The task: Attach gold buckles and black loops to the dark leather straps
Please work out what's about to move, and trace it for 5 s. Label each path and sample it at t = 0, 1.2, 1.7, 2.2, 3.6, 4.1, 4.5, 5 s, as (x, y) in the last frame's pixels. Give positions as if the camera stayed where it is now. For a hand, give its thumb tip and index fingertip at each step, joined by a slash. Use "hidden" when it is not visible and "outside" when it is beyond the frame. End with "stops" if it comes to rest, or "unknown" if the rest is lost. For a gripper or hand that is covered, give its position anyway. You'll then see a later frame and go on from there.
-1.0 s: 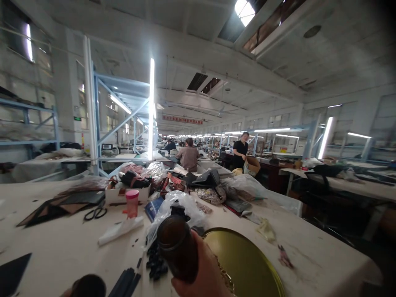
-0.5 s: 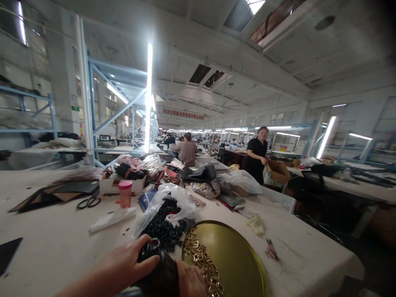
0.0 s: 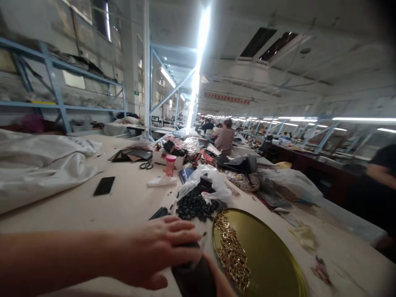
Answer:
dark brown water bottle: (194, 275) (166, 223) (145, 162) hidden (150, 165) stops
black bottle lid: (187, 254) (165, 203) (144, 152) hidden (151, 155) stops
bundle of dark straps with buckles: hidden hidden hidden (180, 232) (171, 233) (97, 226) (90, 231) (90, 231)
single dark leather strap: hidden hidden hidden hidden hidden hidden (145, 239) (166, 264)
left hand: (173, 278)/(202, 245) (164, 245)/(168, 208) (150, 162)/(138, 155) unknown

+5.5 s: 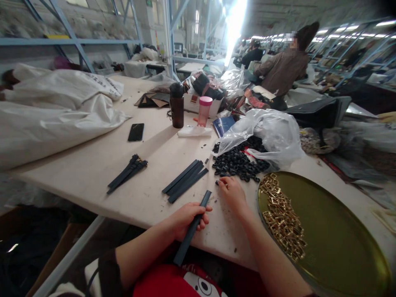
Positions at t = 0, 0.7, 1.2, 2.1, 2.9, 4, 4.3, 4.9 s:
single dark leather strap: (193, 227) (206, 232) (199, 268) (224, 220) (206, 211) (215, 227) (219, 217) (215, 226)
small black loop: (217, 182) (230, 209) (234, 227) hidden hidden hidden hidden hidden
gold buckle: hidden hidden hidden hidden hidden (270, 200) (239, 218) (235, 220)
left hand: (206, 211)/(210, 210) (218, 219)/(222, 224) (222, 249)/(231, 251) (231, 220)/(230, 217) (212, 198)/(215, 202) (231, 210)/(230, 213) (238, 218)/(233, 220) (235, 217)/(229, 222)
right hand: (221, 182)/(220, 183) (235, 212)/(231, 204) (241, 229)/(234, 221) (242, 217)/(243, 201) (270, 198)/(263, 192) (270, 198)/(266, 205) (240, 225)/(234, 215) (234, 225)/(233, 230)

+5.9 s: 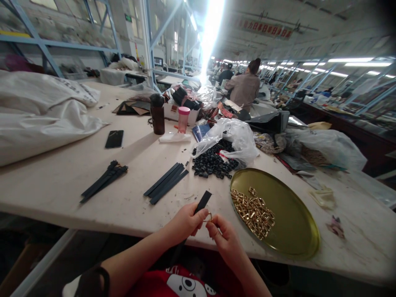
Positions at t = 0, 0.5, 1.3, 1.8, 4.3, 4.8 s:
single dark leather strap: (191, 221) (191, 231) (191, 225) (191, 223) (187, 228) (187, 228)
left hand: (208, 210)/(203, 220) (212, 214)/(206, 224) (210, 212)/(205, 220) (209, 219)/(207, 225) (204, 221)/(200, 224) (205, 220)/(200, 223)
right hand: (208, 223)/(211, 234) (207, 227)/(207, 234) (211, 226)/(213, 217) (209, 226)/(208, 215) unknown

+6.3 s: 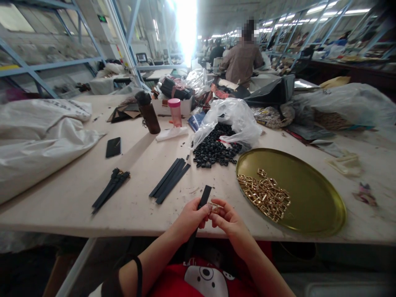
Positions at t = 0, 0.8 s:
left hand: (213, 206)/(211, 209) (207, 218)/(207, 224)

